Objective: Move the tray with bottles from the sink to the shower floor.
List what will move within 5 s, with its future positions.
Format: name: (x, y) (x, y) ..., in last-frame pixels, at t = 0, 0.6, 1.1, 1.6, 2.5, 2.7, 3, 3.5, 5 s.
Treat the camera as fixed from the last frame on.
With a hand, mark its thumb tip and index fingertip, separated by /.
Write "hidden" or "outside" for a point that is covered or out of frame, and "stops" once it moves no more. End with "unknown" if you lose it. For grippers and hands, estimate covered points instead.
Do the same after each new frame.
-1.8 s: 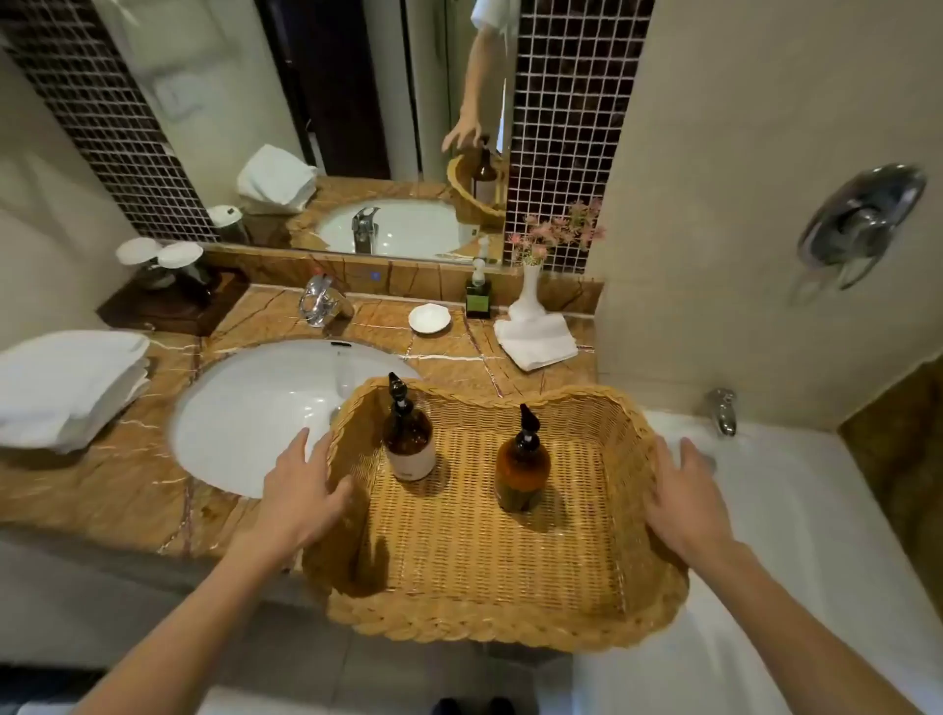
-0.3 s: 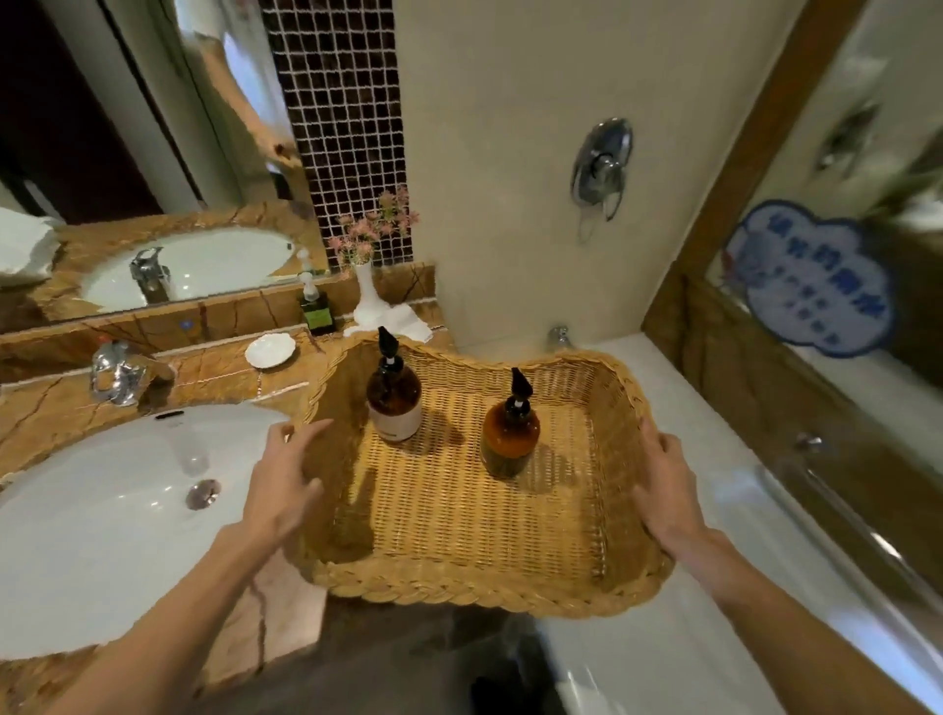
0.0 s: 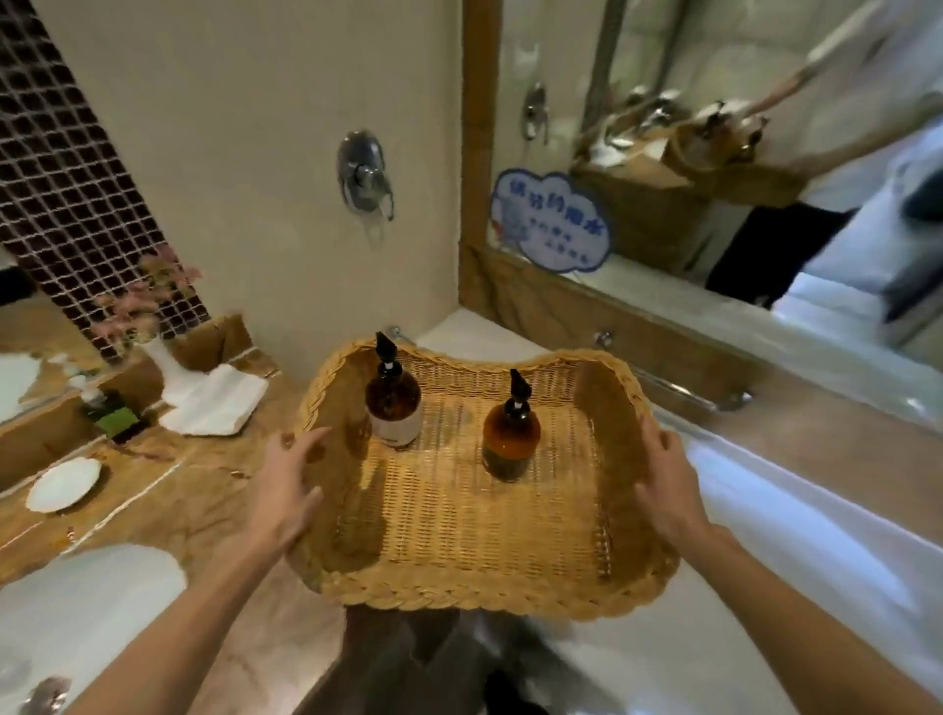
woven wicker tray: (480, 484) outside hidden hidden hidden hidden hidden hidden hidden
amber pump bottle with white label: (393, 404) outside hidden hidden hidden hidden hidden hidden hidden
amber pump bottle with black label: (510, 438) outside hidden hidden hidden hidden hidden hidden hidden
left hand: (316, 484)/(330, 429) (753, 643)/(821, 630) outside unknown
right hand: (634, 467)/(638, 402) outside unknown

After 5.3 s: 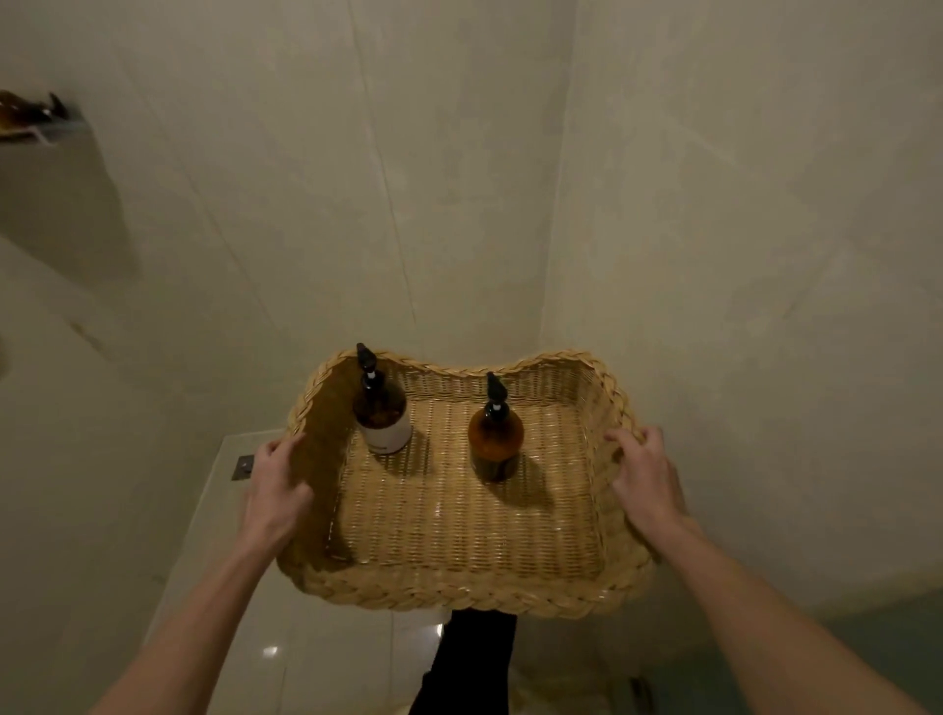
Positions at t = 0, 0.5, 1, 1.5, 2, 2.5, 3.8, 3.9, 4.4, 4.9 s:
woven wicker tray: (466, 486) (430, 328) (376, 278) (324, 276) (233, 332) (168, 379) (255, 550) (258, 554) (267, 554) (269, 553)
amber pump bottle with white label: (382, 413) (364, 298) (303, 279) (242, 314) (151, 414) (93, 477) (233, 613) (235, 616) stops
amber pump bottle with black label: (495, 439) (453, 326) (387, 294) (322, 303) (235, 364) (177, 409) (256, 554) stops
left hand: (300, 483)/(303, 432) (308, 368)/(304, 337) (265, 356)/(251, 329) (230, 395)/(201, 378) (169, 489)/(128, 483) (134, 545)/(96, 541) (271, 646)/(254, 651) stops
right hand: (622, 470)/(606, 434) (542, 331)/(531, 311) (464, 280)/(453, 267) (389, 269)/(372, 264) (296, 315)/(274, 316) (235, 349)/(214, 354) (278, 498)/(261, 505) (280, 503)/(262, 510) stops

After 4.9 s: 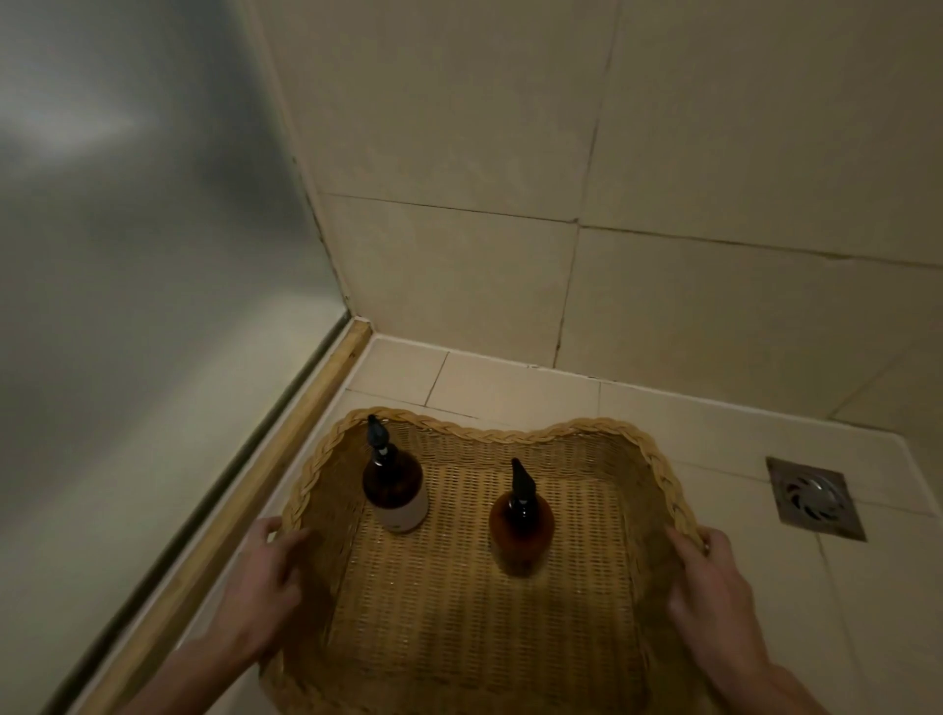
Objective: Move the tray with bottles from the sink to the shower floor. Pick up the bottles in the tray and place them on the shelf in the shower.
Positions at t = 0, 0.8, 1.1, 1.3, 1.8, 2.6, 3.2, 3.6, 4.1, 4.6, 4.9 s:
woven wicker tray: (483, 578) (481, 549) (481, 549) (481, 549) (481, 549) (481, 549) (481, 549) hidden hidden hidden hidden
amber pump bottle with white label: (395, 486) (394, 487) (394, 487) (393, 485) (398, 480) (419, 404) hidden hidden hidden hidden hidden
amber pump bottle with black label: (520, 529) (524, 528) (524, 528) (524, 528) (522, 526) (544, 439) hidden hidden hidden hidden hidden
left hand: (294, 565)/(313, 527) (322, 557)/(317, 519) (378, 517)/(337, 448) (415, 504)/(384, 437) (426, 511)/(401, 456) (443, 414)/(414, 365) unknown
right hand: (681, 588)/(664, 533) (676, 579)/(662, 518) (641, 551)/(658, 485) (550, 552)/(573, 455) (499, 556)/(520, 475) (512, 464)/(542, 393) unknown

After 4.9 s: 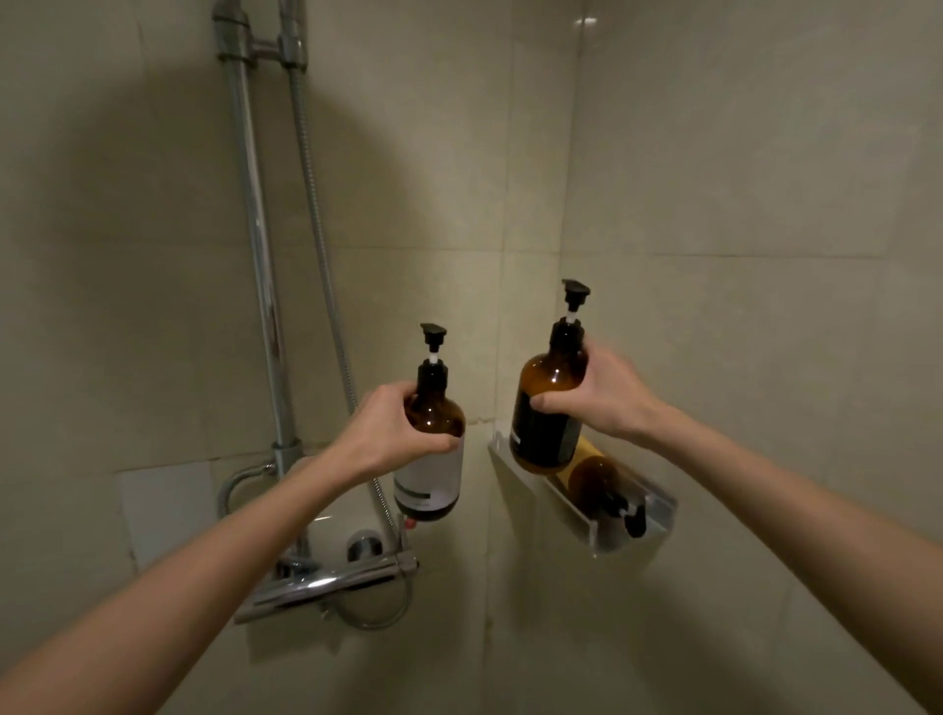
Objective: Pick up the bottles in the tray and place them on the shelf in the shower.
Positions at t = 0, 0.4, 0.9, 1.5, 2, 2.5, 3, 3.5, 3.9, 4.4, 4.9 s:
amber pump bottle with white label: (430, 450) (463, 418) (455, 431) (465, 431) (477, 436) (532, 433) (539, 443) (530, 440) (514, 442) (484, 446) (502, 441)
amber pump bottle with black label: (550, 404) (548, 369) (527, 384) (521, 397) (519, 381) stops
amber pump bottle with yellow label: (589, 478) (589, 478) (589, 478) (589, 478) (589, 478) (589, 478) (589, 478) (582, 466) (570, 432) (552, 424) (550, 423)
left hand: (460, 444)/(446, 403) (496, 412)/(481, 378) (482, 424)/(472, 389) (488, 422)/(477, 389) (500, 430)/(492, 398) (553, 428)/(546, 393) (558, 439)/(554, 401) (549, 437)/(545, 398) (532, 438)/(526, 406) (501, 438)/(495, 405) (521, 432)/(512, 397)
right hand: (527, 400)/(548, 349) (527, 378)/(539, 343) (509, 389)/(524, 367) (507, 401)/(522, 380) (538, 394)/(543, 375) (601, 499)/(612, 462) (603, 517)/(614, 502) (618, 514)/(613, 496) (604, 399)/(609, 390) (553, 353)/(545, 346) (551, 352)/(539, 343)

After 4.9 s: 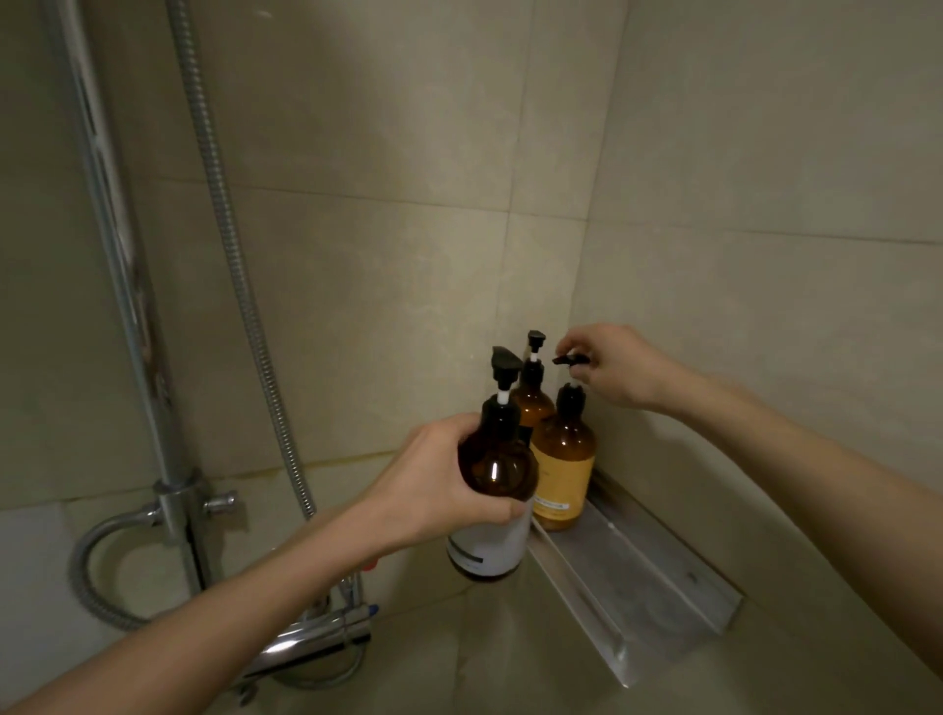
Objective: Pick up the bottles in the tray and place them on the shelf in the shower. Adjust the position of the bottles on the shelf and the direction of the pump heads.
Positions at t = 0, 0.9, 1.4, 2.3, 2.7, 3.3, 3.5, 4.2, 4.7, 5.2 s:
amber pump bottle with white label: (494, 495) (655, 536) (638, 535) (632, 499) stops
left hand: (527, 507)/(516, 444) (698, 543)/(677, 487) (677, 540)/(652, 493) (505, 404)/(507, 380) (540, 414)/(532, 393) (523, 411)/(522, 395) (521, 412)/(523, 399) (524, 405)/(526, 398) (536, 410)/(532, 399) (534, 408)/(527, 400)
right hand: (570, 366)/(553, 350) (645, 393)/(652, 388) (624, 393)/(628, 392) (523, 330)/(539, 333) (536, 338)/(522, 337) stops

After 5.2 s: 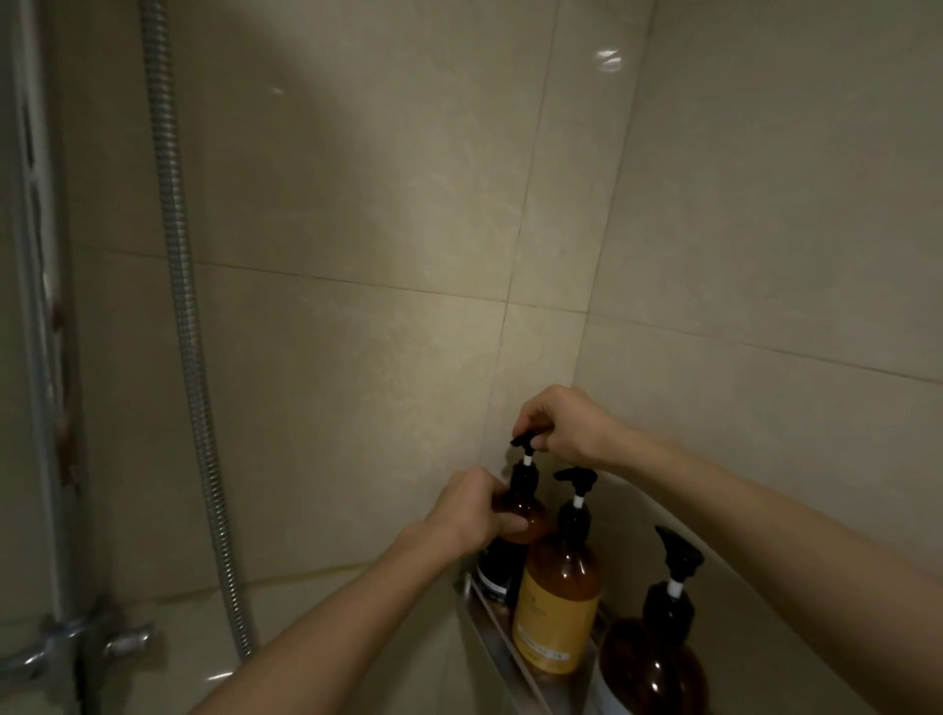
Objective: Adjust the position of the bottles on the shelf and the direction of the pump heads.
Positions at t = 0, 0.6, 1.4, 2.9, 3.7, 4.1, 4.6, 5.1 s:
amber pump bottle with white label: (651, 675) (651, 675) (651, 675) (651, 675) (651, 675) (651, 675) (651, 675) outside
amber pump bottle with yellow label: (557, 600) (557, 600) (559, 595) (552, 595) (552, 595) (558, 593) (601, 615) (601, 615)
left hand: (526, 518)/(517, 506) (506, 478)/(510, 466) (570, 599)/(545, 517) (510, 538)/(510, 507) (525, 536)/(526, 508) (573, 589)/(530, 519) (559, 572)/(560, 533) (653, 677)/(638, 608)
right hand: (531, 442)/(510, 437) (562, 437)/(533, 424) (580, 483)/(549, 467) (528, 440)/(514, 433) (563, 454)/(547, 434) (568, 472)/(552, 457) (622, 477)/(673, 509) (638, 534)/(699, 562)

